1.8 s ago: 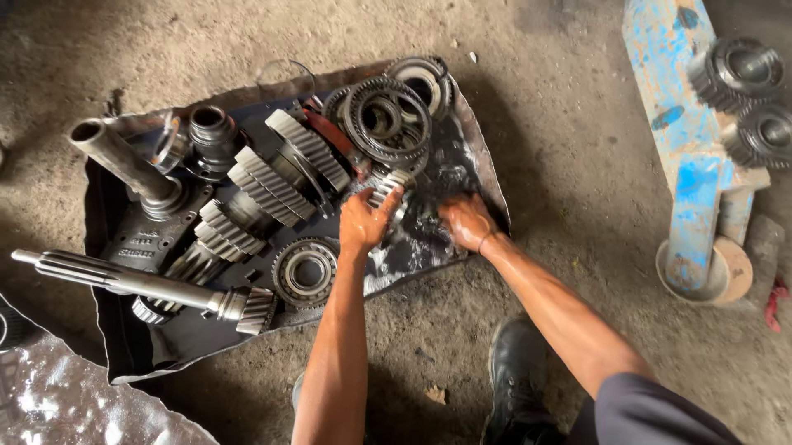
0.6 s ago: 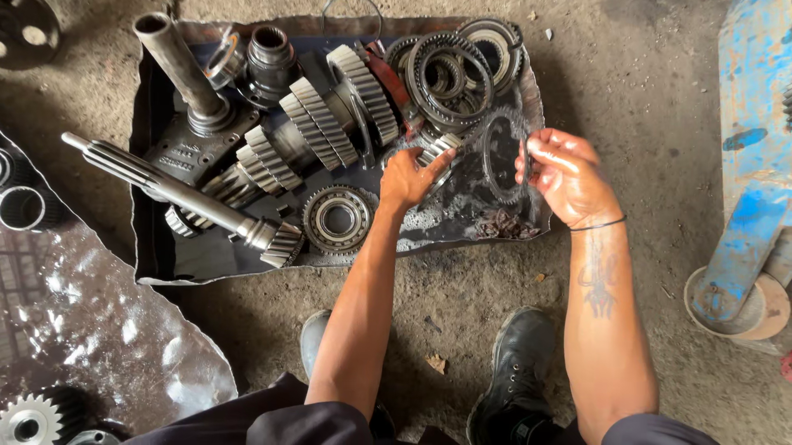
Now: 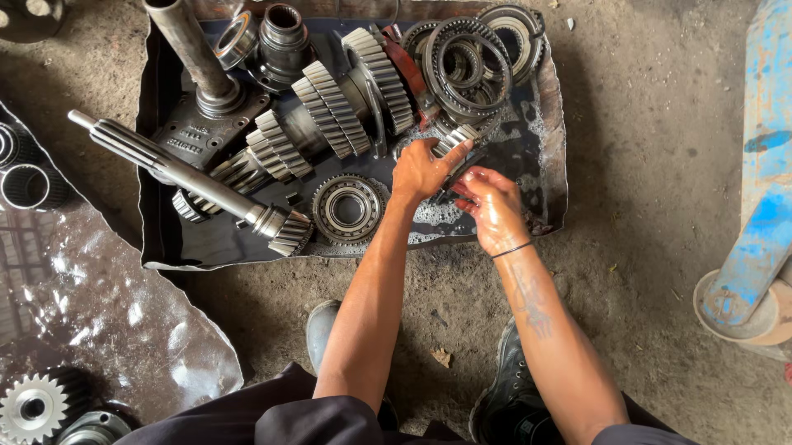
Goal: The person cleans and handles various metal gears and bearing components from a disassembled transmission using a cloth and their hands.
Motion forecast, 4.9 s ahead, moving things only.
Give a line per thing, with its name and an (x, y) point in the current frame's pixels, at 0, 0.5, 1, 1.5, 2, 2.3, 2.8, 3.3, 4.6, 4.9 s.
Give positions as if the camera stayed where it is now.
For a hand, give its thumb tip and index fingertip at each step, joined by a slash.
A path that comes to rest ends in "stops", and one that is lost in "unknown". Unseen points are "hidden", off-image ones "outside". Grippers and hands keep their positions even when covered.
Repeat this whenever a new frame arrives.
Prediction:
large silver helical gear: (453, 153) (456, 154) (457, 151) (458, 152) (467, 155) (482, 160) (475, 152) (461, 145) (453, 147) (444, 152)
thin dark synchronizer ring: (458, 176) (465, 174) (467, 173) (472, 175) (500, 182) (533, 183) (553, 174) (528, 158) hidden (568, 142)
toothed steel synchronizer ring: (469, 66) (469, 66) (469, 66) (469, 66) (469, 66) (469, 66) (469, 66) (469, 66) (494, 43) (491, 51)
left hand: (470, 144)/(436, 147) (471, 146)/(440, 158) (469, 145)/(437, 165) (469, 148)/(436, 168) (476, 146)/(440, 151) (458, 144)/(446, 155) (432, 124)/(431, 154) (428, 123)/(426, 140) (444, 123)/(410, 127) (437, 124)/(405, 129)
right hand: (470, 176)/(466, 173) (467, 177)/(464, 171) (460, 184)/(460, 171) (467, 175)/(465, 173) (458, 176)/(454, 181) (446, 170)/(438, 177) (454, 169)/(455, 172) (455, 160)/(451, 159) (498, 109)/(505, 91) (496, 96)/(499, 89)

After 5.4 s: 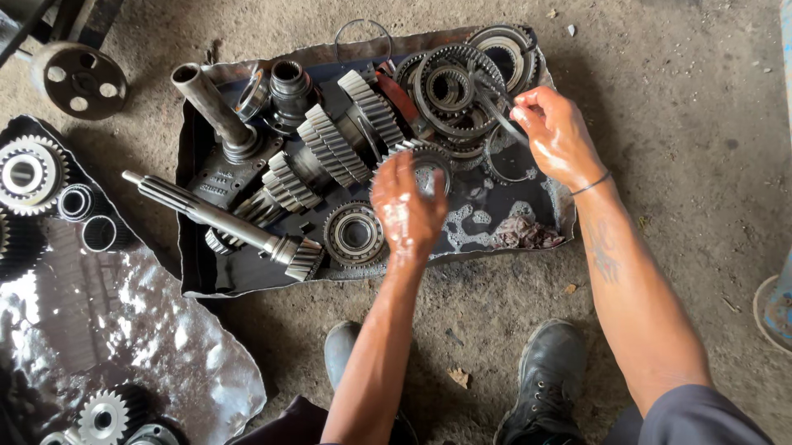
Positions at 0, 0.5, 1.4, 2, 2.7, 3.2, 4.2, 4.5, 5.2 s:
large silver helical gear: (417, 176) (430, 196) stops
dirty wet cloth rag: (525, 234) (525, 234) (525, 234) (507, 225) (522, 225) (511, 207) (482, 198) (489, 207) (482, 190)
thin dark synchronizer ring: (511, 155) (511, 155) (474, 183) (479, 183) hidden hidden (503, 190) (494, 193) hidden
toothed steel synchronizer ring: (497, 109) (510, 215) (501, 133) (495, 105) stops
left hand: (437, 172)/(403, 149) (504, 196)/(497, 193) (475, 169)/(463, 184) (481, 173)/(465, 185) (502, 198)/(491, 192) (479, 214)/(479, 190) (479, 192)/(476, 184) (470, 182)/(468, 180) (480, 187)/(476, 181)
right hand: (516, 112)/(517, 107) (525, 173)/(516, 180) (508, 166)/(514, 158) (500, 219)/(509, 200) (498, 208)/(525, 176) (509, 217)/(517, 190) (463, 204)/(484, 202) (499, 213)/(518, 201) (482, 197)/(488, 186)

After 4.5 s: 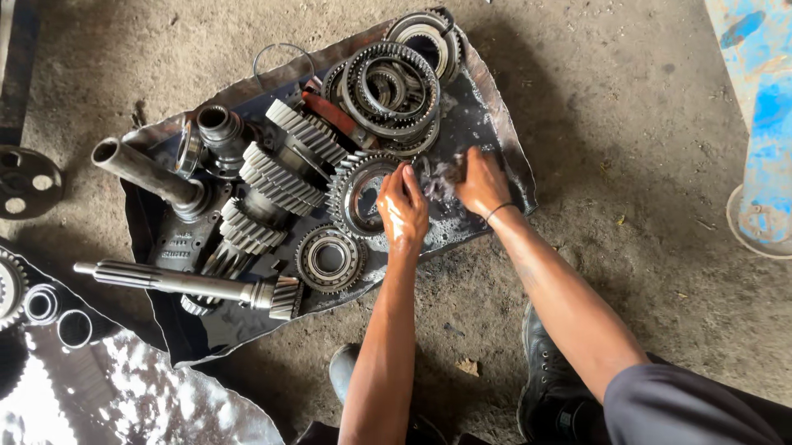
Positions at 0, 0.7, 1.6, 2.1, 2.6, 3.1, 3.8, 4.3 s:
dirty wet cloth rag: (443, 182) (425, 169) (424, 169) (425, 182) (438, 177) (433, 175) (432, 178) (436, 195)
left hand: (406, 168)/(406, 165) (417, 169)/(414, 164) (410, 168)/(408, 160) (410, 176)/(406, 160) (428, 162)/(421, 155) (418, 166)/(417, 161) stops
right hand: (454, 184)/(469, 165) (429, 175)/(430, 163) (426, 167)/(433, 165) (422, 177)/(430, 184) (447, 168)/(442, 155) (437, 169)/(439, 159) (420, 170)/(437, 168) (431, 181)/(440, 195)

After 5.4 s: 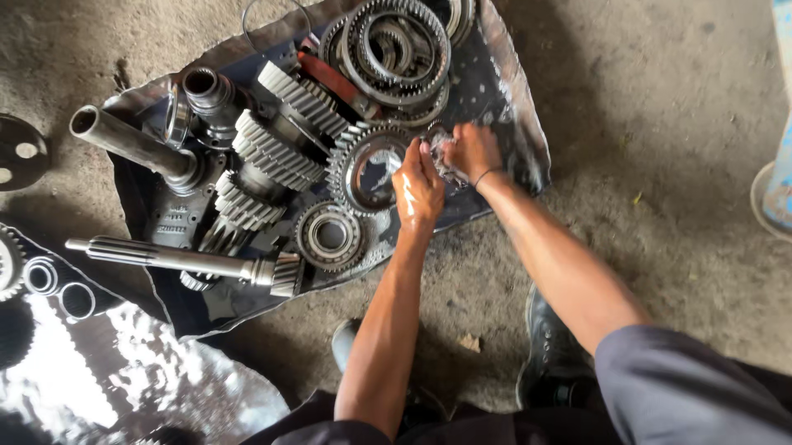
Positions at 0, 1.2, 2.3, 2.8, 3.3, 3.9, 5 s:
dirty wet cloth rag: (444, 156) (440, 176) (442, 167) (432, 185) (442, 138) (433, 120) (451, 151)
thin dark synchronizer ring: (436, 146) (436, 160) (431, 131) (433, 149) (436, 117) (428, 113) hidden
left hand: (423, 144)/(417, 137) (428, 172)/(416, 161) (413, 141)/(415, 160) (428, 117)/(417, 140) (423, 130)/(422, 145) (417, 125)/(417, 140) (413, 114)/(417, 142)
right hand: (441, 137)/(453, 137) (434, 172)/(447, 187) (438, 154)/(453, 165) (436, 171)/(446, 173) (445, 132)/(457, 138) (440, 107)/(451, 107) (461, 116)/(471, 122)

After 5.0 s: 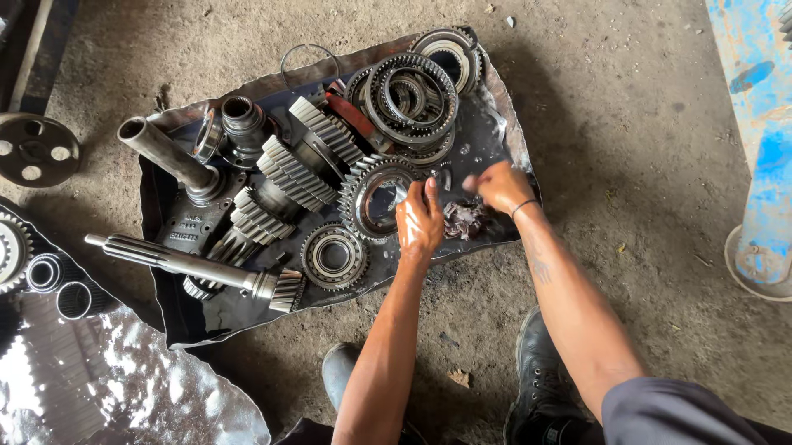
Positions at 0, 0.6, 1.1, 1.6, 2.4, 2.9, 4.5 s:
thin dark synchronizer ring: hidden (492, 109) (494, 105) (501, 109) (512, 129) (525, 154) (491, 83)
right hand: (472, 182)/(480, 189) (492, 155)/(498, 157) (502, 159)/(509, 164) (517, 170)/(519, 171) (522, 187)/(526, 187) (530, 216)/(539, 217) (531, 126)/(544, 140)

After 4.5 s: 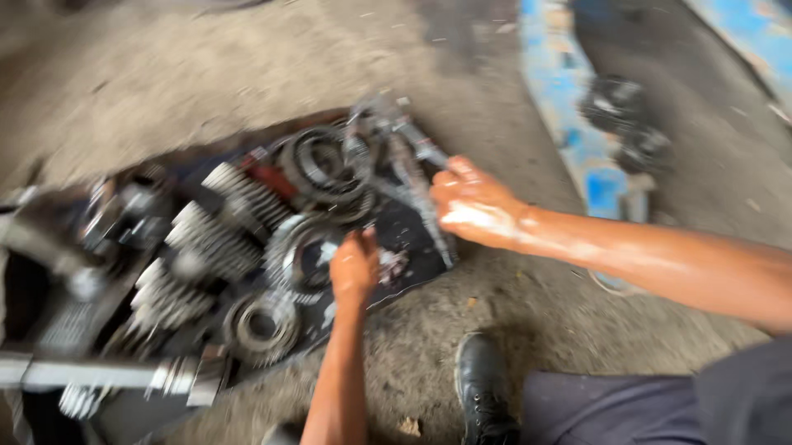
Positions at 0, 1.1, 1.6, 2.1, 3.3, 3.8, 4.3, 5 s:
dirty wet cloth rag: (391, 263) (391, 263) (391, 263) (391, 263) (391, 221) (373, 209) (377, 217) (371, 199)
left hand: (370, 231)/(365, 242) (368, 228)/(359, 251) (364, 232)/(356, 257) (365, 214)/(362, 232) (368, 210)/(366, 226) (373, 208)/(366, 205) (369, 211)/(361, 212) (374, 210)/(370, 208)
right hand: (455, 174)/(466, 185) (642, 175)/(649, 172) (623, 179)/(630, 167) (421, 255)/(414, 232) (388, 218)/(384, 210) (374, 222)/(375, 193) (378, 207)/(369, 196) (371, 205)/(382, 203)

